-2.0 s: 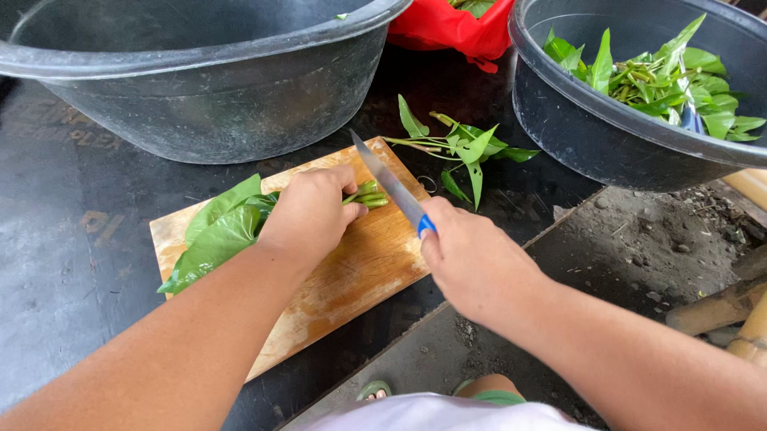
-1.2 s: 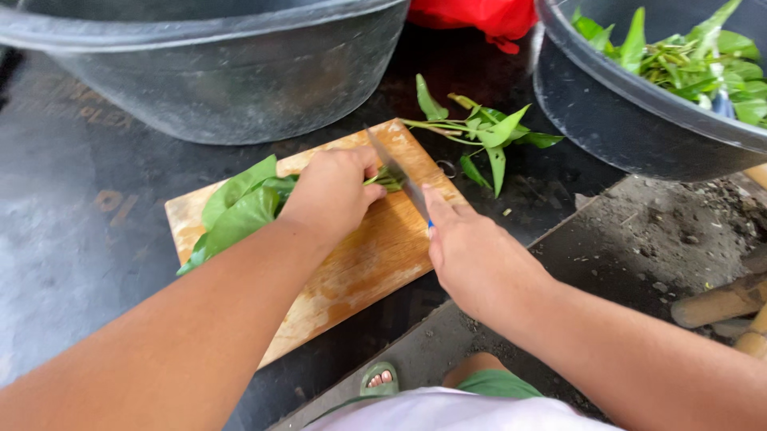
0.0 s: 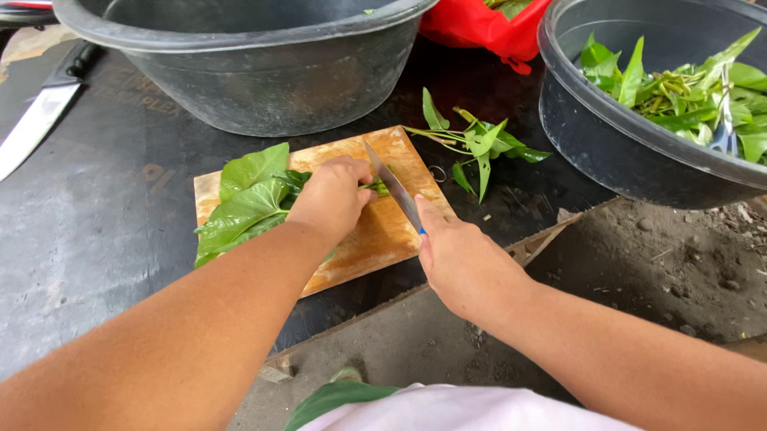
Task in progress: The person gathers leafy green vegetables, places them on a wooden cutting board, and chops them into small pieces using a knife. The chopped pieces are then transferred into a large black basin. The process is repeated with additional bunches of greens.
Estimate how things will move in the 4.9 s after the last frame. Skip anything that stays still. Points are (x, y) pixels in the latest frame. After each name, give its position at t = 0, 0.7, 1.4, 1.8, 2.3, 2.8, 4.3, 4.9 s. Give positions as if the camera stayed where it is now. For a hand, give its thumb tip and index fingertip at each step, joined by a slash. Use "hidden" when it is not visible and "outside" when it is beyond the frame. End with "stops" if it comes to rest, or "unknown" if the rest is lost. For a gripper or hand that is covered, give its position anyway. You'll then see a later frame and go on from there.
blue-handled knife: (417, 225) (396, 214) (413, 236) (396, 224) (406, 230) (391, 230) (391, 237) (375, 238)
bunch of leafy greens: (278, 201) (275, 199) (271, 211) (271, 207) (269, 203) (271, 208) (265, 206) (258, 212)
left hand: (371, 196)/(367, 183) (374, 200)/(368, 188) (359, 208)/(354, 201) (362, 207)/(355, 200) (359, 206)/(357, 197) (362, 211)/(360, 204) (347, 206)/(349, 203) (345, 209)/(338, 202)
right hand: (424, 239)/(426, 197) (405, 237)/(411, 194) (415, 250)/(415, 202) (394, 228)/(398, 189) (407, 238)/(408, 197) (392, 233)/(396, 193) (391, 248)/(392, 199) (374, 245)/(379, 202)

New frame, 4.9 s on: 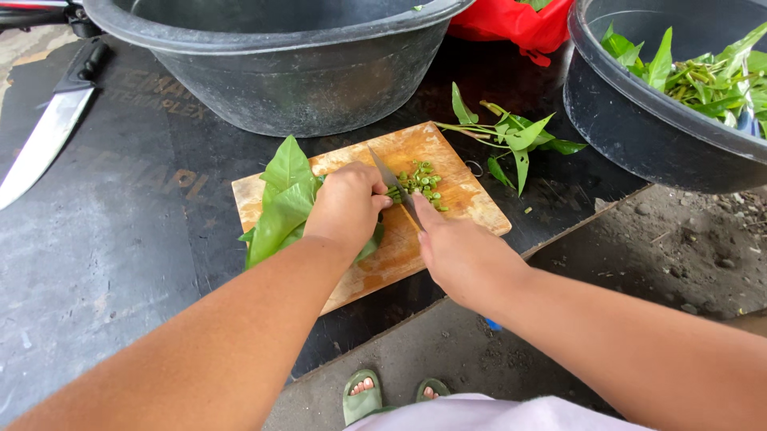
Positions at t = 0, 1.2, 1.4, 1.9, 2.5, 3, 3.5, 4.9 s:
blue-handled knife: (423, 230) (432, 241) (428, 242) (404, 226) (413, 237) (406, 236) (414, 226) (410, 239)
bunch of leafy greens: (301, 207) (290, 210) (294, 205) (285, 202) (282, 205) (284, 204) (306, 206) (331, 218)
left hand: (386, 202)/(379, 196) (373, 205)/(363, 202) (369, 208)/(369, 202) (365, 206)/(364, 198) (368, 206)/(353, 202) (378, 232)/(350, 203) (352, 209)/(353, 197) (345, 214)/(318, 200)
right hand: (425, 237)/(425, 194) (431, 247)/(426, 200) (431, 250)/(422, 200) (405, 232)/(401, 187) (415, 243)/(406, 196) (406, 241)/(397, 197) (408, 230)/(400, 179) (406, 246)/(393, 198)

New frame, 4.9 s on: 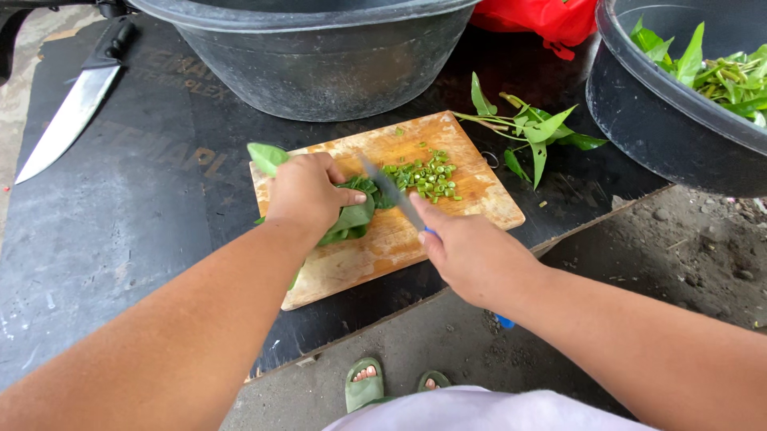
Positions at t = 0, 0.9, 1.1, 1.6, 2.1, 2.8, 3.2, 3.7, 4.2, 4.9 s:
blue-handled knife: (427, 230) (424, 238) (420, 231) (399, 222) (418, 231) (414, 232) (417, 230) (399, 222) (412, 219) (400, 226)
bunch of leafy greens: (348, 206) (356, 201) (363, 194) (374, 185) (370, 190) (372, 186) (382, 184) stops
left hand: (362, 202)/(336, 187) (358, 222)/(347, 195) (353, 206)/(351, 198) (362, 202)/(362, 195) (358, 198)/(345, 183) (357, 195)/(335, 185) (363, 194)/(350, 193) (360, 205)/(351, 192) (343, 198)/(339, 169) (347, 196)/(315, 139)
right hand: (422, 237)/(412, 188) (423, 244)/(408, 198) (419, 240)/(407, 186) (399, 231)/(398, 186) (413, 236)/(403, 181) (410, 237)/(397, 192) (414, 241)/(408, 194) (401, 231)/(395, 189) (404, 225)/(397, 173) (391, 228)/(386, 187)

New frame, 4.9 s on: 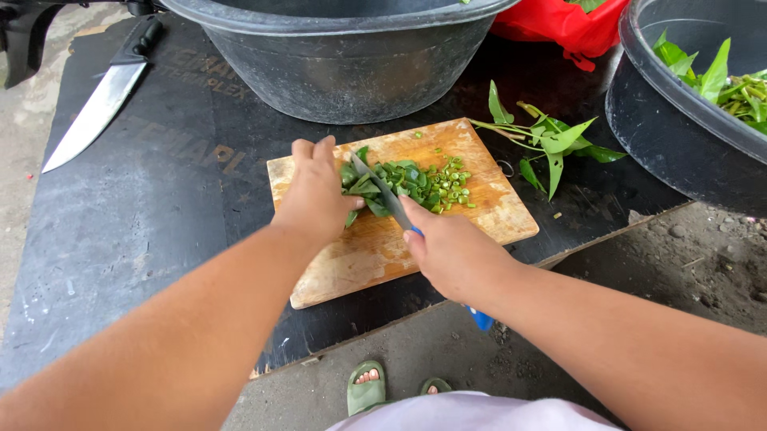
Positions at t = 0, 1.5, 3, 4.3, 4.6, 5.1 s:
blue-handled knife: (412, 230) (410, 226) (395, 231) (403, 234) (401, 238) (383, 231)
left hand: (360, 198)/(331, 140) (356, 196)/(348, 187) (352, 207)/(333, 200) (349, 208)/(328, 211) (347, 204)/(331, 211) (342, 207)/(335, 206)
right hand: (404, 232)/(400, 190) (408, 233)/(399, 191) (397, 241)/(389, 199) (400, 243)/(390, 203) (400, 247)/(385, 196) (382, 238)/(374, 196)

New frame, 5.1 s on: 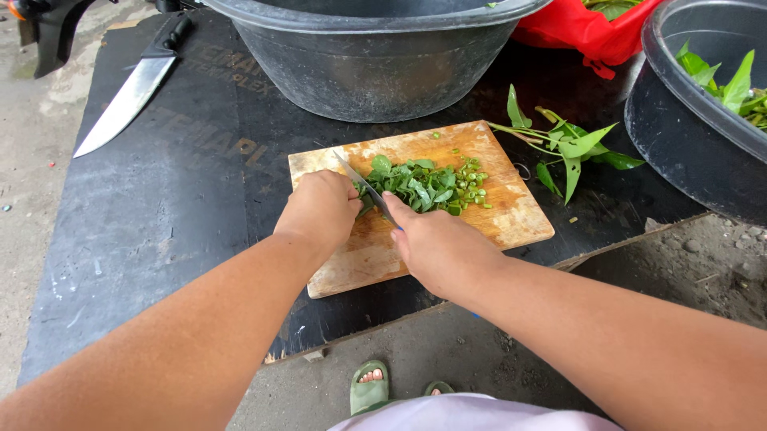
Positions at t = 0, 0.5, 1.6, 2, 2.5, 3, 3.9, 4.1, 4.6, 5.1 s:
blue-handled knife: (398, 227) (412, 235) (405, 240) (389, 239) (522, 200) (543, 183) stops
bunch of leafy greens: (417, 187) (412, 184) (409, 186) (410, 188) (413, 189) (416, 197) (436, 169) (452, 80) outside (420, 172)
left hand: (357, 203)/(350, 202) (355, 203)/(343, 202) (339, 203)/(319, 174) (335, 208)/(326, 182) (397, 208)/(352, 159) (396, 234)/(345, 133) (433, 204)/(436, 187) (437, 125)/(447, 114) (385, 27)/(373, 15) outside
right hand: (397, 233)/(390, 192) (411, 244)/(399, 191) (405, 250)/(388, 197) (383, 243)/(375, 201) (515, 211)/(510, 166) (480, 233)/(499, 155) (439, 207)/(427, 169) (446, 130)/(427, 79) outside outside

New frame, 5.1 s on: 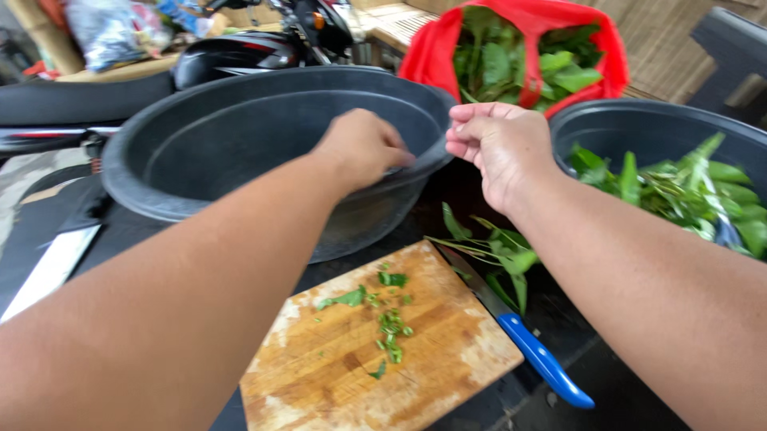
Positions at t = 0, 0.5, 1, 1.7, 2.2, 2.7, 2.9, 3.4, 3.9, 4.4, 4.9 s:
bunch of leafy greens: (388, 323) (409, 336) (405, 359) (423, 357) (423, 357) (423, 357) (423, 357) (404, 342) (408, 364) (399, 348) (380, 310)
left hand: (406, 163)/(400, 154) (399, 297)/(424, 267) (339, 317)/(346, 286) (469, 279)/(448, 262) (489, 276)/(466, 267) (406, 327)/(403, 319) (393, 309)/(385, 306) (367, 311)/(367, 303) (387, 385)/(356, 348) (399, 379)/(379, 347) (390, 333)/(384, 307)
right hand: (459, 124)/(457, 113) (490, 306)/(474, 298) (462, 308)/(435, 288) (520, 335)/(501, 320) (562, 345)/(542, 329) (565, 347)/(558, 337) (560, 345)/(562, 345) (480, 336)/(472, 327) (453, 354)/(441, 309) (407, 371)/(400, 337) (395, 326)/(376, 292)

